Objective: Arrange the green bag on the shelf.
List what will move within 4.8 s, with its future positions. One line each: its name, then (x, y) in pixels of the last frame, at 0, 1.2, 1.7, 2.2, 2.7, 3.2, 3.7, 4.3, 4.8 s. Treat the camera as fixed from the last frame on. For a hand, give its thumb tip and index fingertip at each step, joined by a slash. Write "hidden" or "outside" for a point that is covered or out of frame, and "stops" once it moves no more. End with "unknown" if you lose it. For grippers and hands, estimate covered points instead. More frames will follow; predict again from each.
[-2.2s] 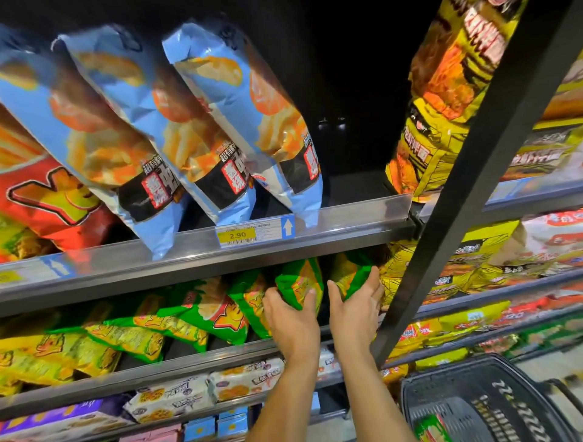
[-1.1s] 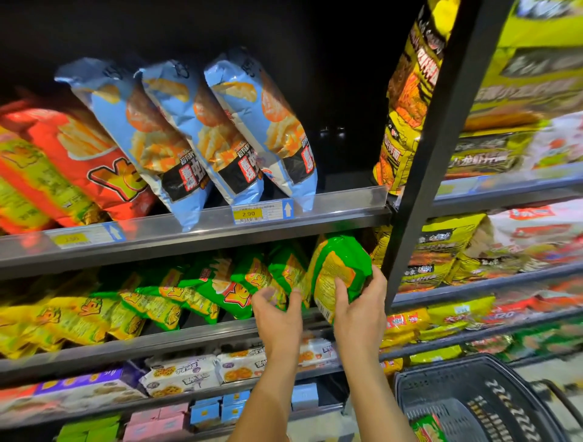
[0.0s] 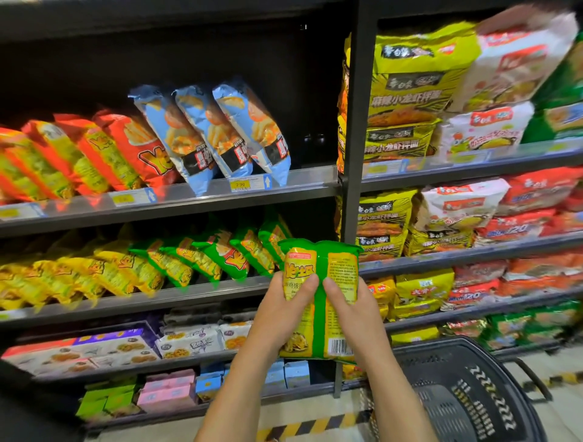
green snack bag: (319, 299) (328, 296) (337, 289) (350, 284) (343, 289) (333, 310) (336, 304) (302, 283) (313, 281)
left hand: (314, 271)/(308, 274) (302, 252)/(328, 272) (320, 243)/(322, 254) (337, 311)/(326, 275) (327, 306)/(324, 267) (322, 268)/(318, 287) (319, 282)/(298, 260) (326, 274)/(306, 259) (303, 274)/(305, 264)
right hand: (327, 279)/(326, 276) (399, 253)/(351, 262) (350, 277)/(343, 270) (353, 313)/(359, 273) (354, 302)/(356, 273) (349, 274)/(342, 290) (344, 287)/(337, 286) (331, 276)/(324, 262) (335, 278)/(348, 258)

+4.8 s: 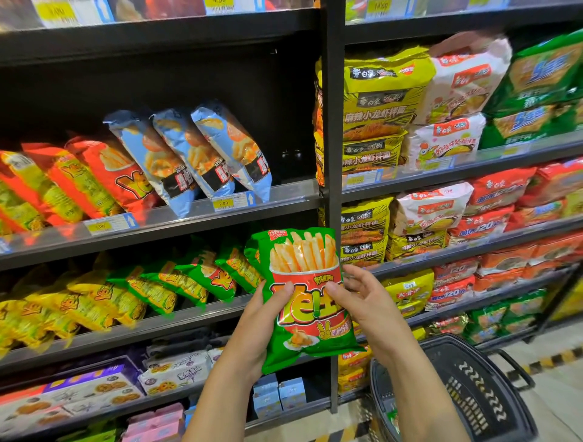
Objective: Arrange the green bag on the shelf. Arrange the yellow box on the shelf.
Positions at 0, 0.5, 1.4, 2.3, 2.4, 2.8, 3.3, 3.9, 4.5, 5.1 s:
green snack bag: (305, 293) (321, 289) (298, 261) (291, 250) (291, 249) (285, 245) (279, 251) (281, 254) (285, 259) (285, 259)
left hand: (296, 287)/(296, 277) (294, 283)/(307, 275) (298, 282)/(285, 259) (258, 270)/(253, 247) (257, 276)/(253, 253) (254, 280)/(251, 256) (253, 282)/(249, 257) (251, 266)/(244, 246) (292, 299)/(276, 269) outside/(521, 380)
right hand: (327, 288)/(337, 267) (321, 288)/(338, 267) (285, 271)/(300, 256) (277, 254)/(294, 244) (278, 250)/(294, 238) (275, 253)/(286, 245) (273, 262)/(280, 255) (276, 271)/(294, 250) (323, 299)/(345, 270) outside

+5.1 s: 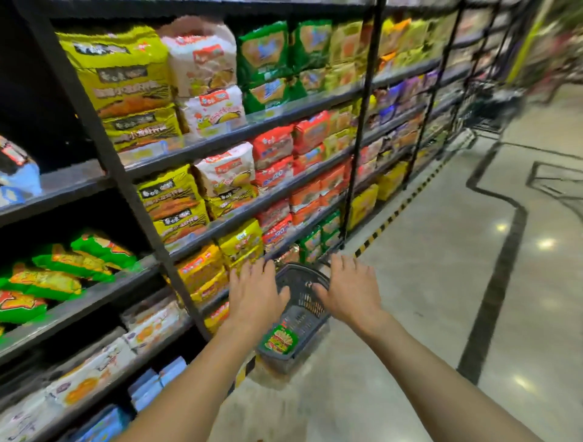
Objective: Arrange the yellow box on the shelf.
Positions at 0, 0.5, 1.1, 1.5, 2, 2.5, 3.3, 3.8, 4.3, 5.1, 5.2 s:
left hand: (288, 284)/(270, 258) (386, 246)/(371, 228) (450, 198)/(437, 186) (484, 174)/(468, 165) (481, 155)/(466, 149) (457, 131)/(444, 127) (431, 134)/(418, 135) (406, 162)/(395, 165) (368, 191)/(361, 199) (354, 202)/(350, 206) (354, 202)/(349, 206)
right hand: (313, 282)/(334, 256) (409, 251)/(430, 236) (471, 202)/(489, 193) (500, 178)/(511, 168) (493, 155)/(498, 147) (464, 130)/(467, 125) (434, 133)/(428, 129) (410, 156)/(404, 153) (380, 180)/(381, 178) (371, 189)/(373, 188) (371, 189)/(373, 188)

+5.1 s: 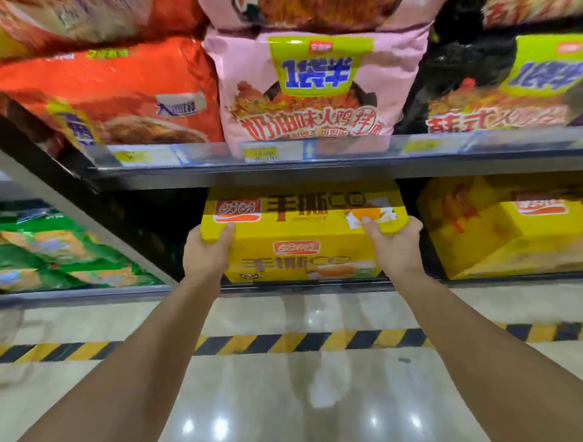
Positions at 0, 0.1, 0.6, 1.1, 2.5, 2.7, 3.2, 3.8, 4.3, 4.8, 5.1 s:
yellow cardboard bread box: (302, 230) (302, 230) (307, 251) (318, 354) outside outside outside outside outside outside outside
left hand: (229, 222)/(218, 225) (228, 220)/(216, 223) (226, 267)/(218, 264) (224, 425)/(209, 412) outside outside outside outside outside outside outside
right hand: (365, 220)/(395, 219) (366, 219)/(395, 218) (386, 264)/(419, 269) (424, 402)/(458, 384) outside outside outside outside outside outside outside

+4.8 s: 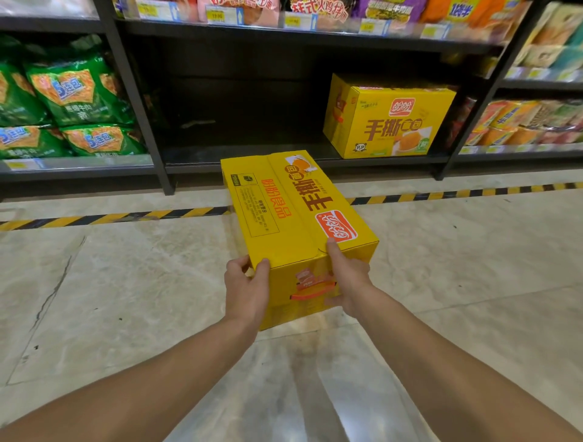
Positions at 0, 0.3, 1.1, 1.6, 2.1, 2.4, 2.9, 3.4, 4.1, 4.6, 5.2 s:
yellow cardboard bread box: (296, 235) (307, 235) (275, 237) (276, 235) (306, 236) (321, 234) (326, 238) (326, 238) (317, 241) (306, 241) (304, 241)
left hand: (261, 255)/(247, 254) (291, 265)/(286, 262) (219, 229)/(166, 222) (221, 235)/(187, 224) (264, 249)/(218, 252) (282, 275)/(254, 265) (282, 305)/(251, 273) (304, 295)/(256, 254) (246, 243)/(237, 228) (222, 232)/(226, 226) (237, 287)/(233, 278)
right hand: (329, 238)/(347, 263) (300, 245)/(329, 266) (342, 247)/(339, 247) (354, 236)/(353, 245) (325, 236)/(344, 260) (299, 228)/(330, 258) (339, 240)/(367, 247) (330, 235)/(359, 249) (329, 234)/(361, 263) (369, 271)/(386, 263) (354, 299)/(371, 289)

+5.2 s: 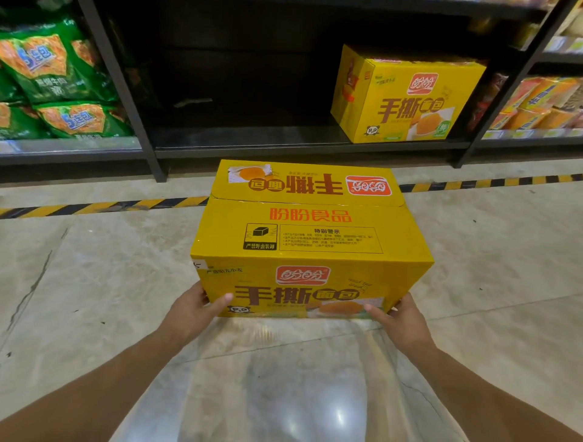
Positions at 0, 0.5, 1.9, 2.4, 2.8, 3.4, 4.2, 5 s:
yellow cardboard bread box: (308, 240) (306, 239) (303, 211) (304, 263) (300, 271) (299, 278) (261, 188) (246, 90)
left hand: (231, 293)/(227, 281) (218, 265)/(217, 255) (210, 239)/(201, 219) (207, 315)/(200, 302) (204, 331)/(192, 337) (213, 289)/(206, 267) (170, 181)/(168, 181) (168, 88)/(166, 97)
right hand: (364, 306)/(382, 294) (384, 277)/(391, 290) (388, 247)/(405, 229) (384, 321)/(407, 307) (378, 344)/(391, 327) (407, 284)/(394, 281) (362, 190)/(361, 196) (318, 75)/(325, 99)

